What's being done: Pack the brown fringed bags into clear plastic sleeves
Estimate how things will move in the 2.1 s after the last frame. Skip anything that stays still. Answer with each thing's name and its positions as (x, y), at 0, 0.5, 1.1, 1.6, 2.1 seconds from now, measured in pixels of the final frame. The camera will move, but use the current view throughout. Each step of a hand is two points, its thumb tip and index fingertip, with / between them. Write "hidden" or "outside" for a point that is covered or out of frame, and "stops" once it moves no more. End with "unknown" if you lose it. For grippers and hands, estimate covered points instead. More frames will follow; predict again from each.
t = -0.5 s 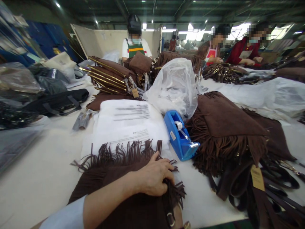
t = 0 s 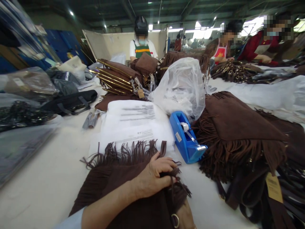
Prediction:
brown fringed bag: (129, 191) (113, 198) (100, 203) (111, 196) (112, 195)
left hand: (175, 183)/(176, 181) (168, 169)/(168, 174) (131, 165)/(137, 161) (148, 202)/(146, 182) (143, 197)/(145, 183)

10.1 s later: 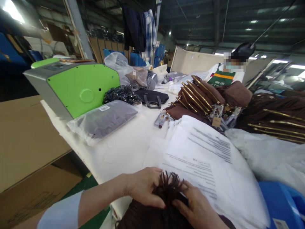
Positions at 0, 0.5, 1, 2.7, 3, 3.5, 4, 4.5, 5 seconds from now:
brown fringed bag: (167, 215) (181, 221) (176, 222) outside stops
clear plastic sleeve with printed text: (195, 165) (195, 165) (195, 165) (205, 156) (202, 156) (202, 157) (203, 159) stops
left hand: (166, 210)/(179, 194) outside/(174, 220) (144, 163)/(140, 164) (178, 122)/(173, 122) (187, 161)/(190, 146) (183, 164)/(182, 157) (187, 173)/(187, 173) (205, 181)/(199, 178) (185, 165)/(190, 167)

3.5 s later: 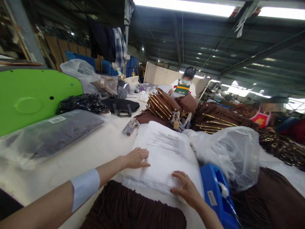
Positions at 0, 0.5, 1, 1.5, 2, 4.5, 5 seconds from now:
brown fringed bag: (136, 212) (136, 212) (136, 212) (136, 212) (136, 212) (137, 215) (143, 205)
clear plastic sleeve with printed text: (162, 156) (162, 157) (162, 156) (162, 157) (159, 158) (144, 185) (149, 180)
left hand: (147, 166)/(147, 159) (150, 173)/(151, 174) (163, 176)/(159, 175) (148, 166)/(153, 167) (121, 148)/(122, 151) (86, 213)/(87, 218) unknown
right hand: (173, 188)/(171, 175) (174, 178)/(173, 181) (169, 177)/(178, 180) (172, 172)/(174, 179) (190, 185)/(190, 182) unknown

